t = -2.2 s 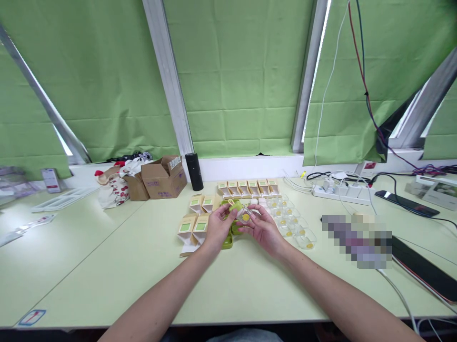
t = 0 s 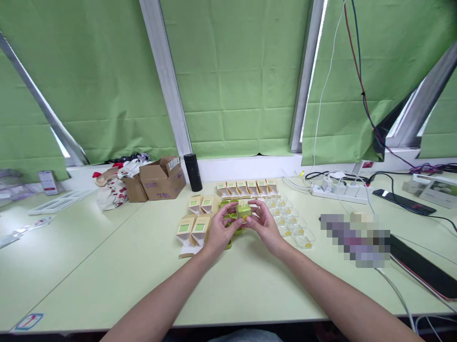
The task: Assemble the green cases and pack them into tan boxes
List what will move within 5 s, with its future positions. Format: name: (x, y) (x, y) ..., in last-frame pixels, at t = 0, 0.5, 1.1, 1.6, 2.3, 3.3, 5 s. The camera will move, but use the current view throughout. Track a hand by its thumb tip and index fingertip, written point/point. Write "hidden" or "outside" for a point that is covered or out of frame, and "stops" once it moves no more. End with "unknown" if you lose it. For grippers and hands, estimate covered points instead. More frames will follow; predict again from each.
green lid with white insert: (243, 209) (244, 210) (251, 206) (245, 208) (242, 212) (251, 237) (251, 237)
clear plastic case base: (243, 218) (244, 218) (252, 211) (247, 215) (245, 212) (251, 245) (251, 245)
left hand: (245, 218)/(239, 204) (245, 218)/(241, 206) (242, 215)/(241, 207) (244, 217)/(237, 203) (243, 220)/(241, 204) (254, 250)/(253, 235) (232, 199)/(230, 193)
right hand: (246, 217)/(249, 204) (246, 216)/(247, 207) (258, 208)/(253, 203) (251, 213)/(254, 200) (247, 220)/(252, 203) (262, 206)/(262, 201) (260, 206)/(258, 203)

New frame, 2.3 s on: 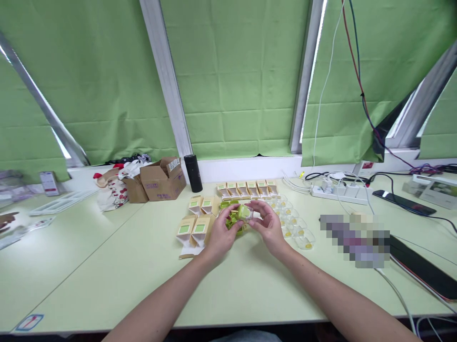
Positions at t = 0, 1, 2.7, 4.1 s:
green lid with white insert: (242, 213) (251, 238) stops
clear plastic case base: (245, 213) (251, 246) stops
small tan box with green label: (221, 189) (221, 189) (220, 191) (256, 197)
left hand: (243, 221)/(240, 205) (254, 250)/(253, 235) (232, 200)/(230, 194) (237, 241)/(248, 231)
right hand: (247, 220)/(252, 204) (262, 206)/(262, 201) (260, 206)/(258, 204) (259, 203)/(260, 191)

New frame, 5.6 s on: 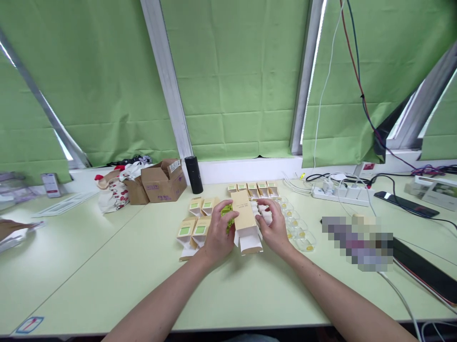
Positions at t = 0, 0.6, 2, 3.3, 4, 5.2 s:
small tan box with green label: (245, 218) (231, 206) (244, 207) (244, 208) (246, 208) (242, 206)
left hand: (241, 225)/(238, 215) (238, 215)/(229, 198) (236, 212)/(231, 200) (241, 217)/(240, 205) (245, 228)/(243, 202) unknown
right hand: (259, 215)/(257, 203) (259, 211)/(256, 199) (256, 215)/(248, 207) (252, 218)/(248, 207) (254, 214)/(251, 206) (253, 220)/(247, 208)

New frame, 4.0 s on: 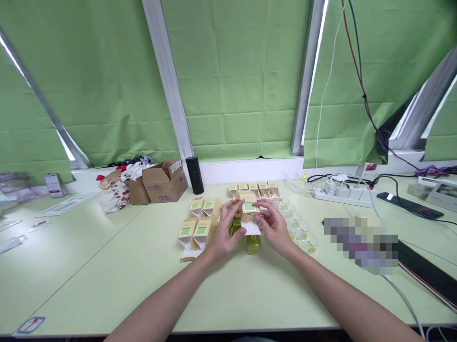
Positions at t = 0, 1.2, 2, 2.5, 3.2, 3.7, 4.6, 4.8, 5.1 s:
small tan box with green label: (248, 209) (244, 207) (244, 208) (244, 208) (244, 209) (244, 209) (243, 202) (242, 201) (237, 204)
right hand: (256, 215)/(253, 206) (255, 221)/(249, 209) (251, 225)/(248, 210) (251, 223)/(247, 211) (252, 220)/(247, 211) (252, 220)/(247, 213) (249, 225)/(243, 214) (249, 229)/(243, 212) (249, 231)/(241, 213)

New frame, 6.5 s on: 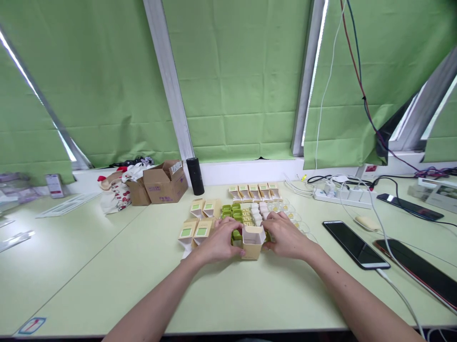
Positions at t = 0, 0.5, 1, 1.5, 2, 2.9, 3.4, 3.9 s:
green lid with white insert: (267, 236) (265, 235) (265, 236) (265, 234) (265, 212) (253, 228) (250, 236) (250, 237)
clear plastic case base: (261, 246) (265, 244) (264, 244) (264, 243) (257, 211) (249, 232) (248, 241) hidden
left hand: (246, 256)/(246, 235) (244, 246)/(246, 232) (243, 231)/(247, 230) (236, 237)/(244, 221) stops
right hand: (266, 245)/(267, 241) (265, 245)/(262, 238) (266, 245)/(263, 239) (268, 242)/(262, 235) (267, 218)/(263, 202) (256, 234)/(252, 222) (254, 243)/(253, 234) (253, 244)/(249, 240)

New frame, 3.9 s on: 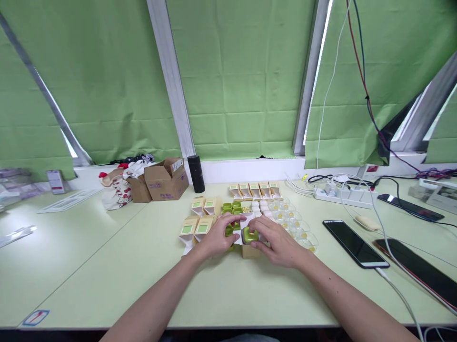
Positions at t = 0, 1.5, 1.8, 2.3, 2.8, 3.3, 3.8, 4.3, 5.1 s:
left hand: (238, 237)/(246, 220) (236, 231)/(246, 222) (243, 232)/(244, 222) (246, 234)/(243, 224) (245, 234)/(243, 224) (245, 234)/(245, 222) (245, 233)/(240, 219) (243, 234)/(245, 233) (243, 228)/(246, 230)
right hand: (253, 241)/(250, 238) (265, 225)/(258, 220) (262, 228)/(256, 217) (257, 228)/(256, 216) (254, 230)/(254, 218) (252, 233)/(253, 219) (252, 232)/(252, 222) (256, 232)/(254, 224) (259, 237)/(258, 240)

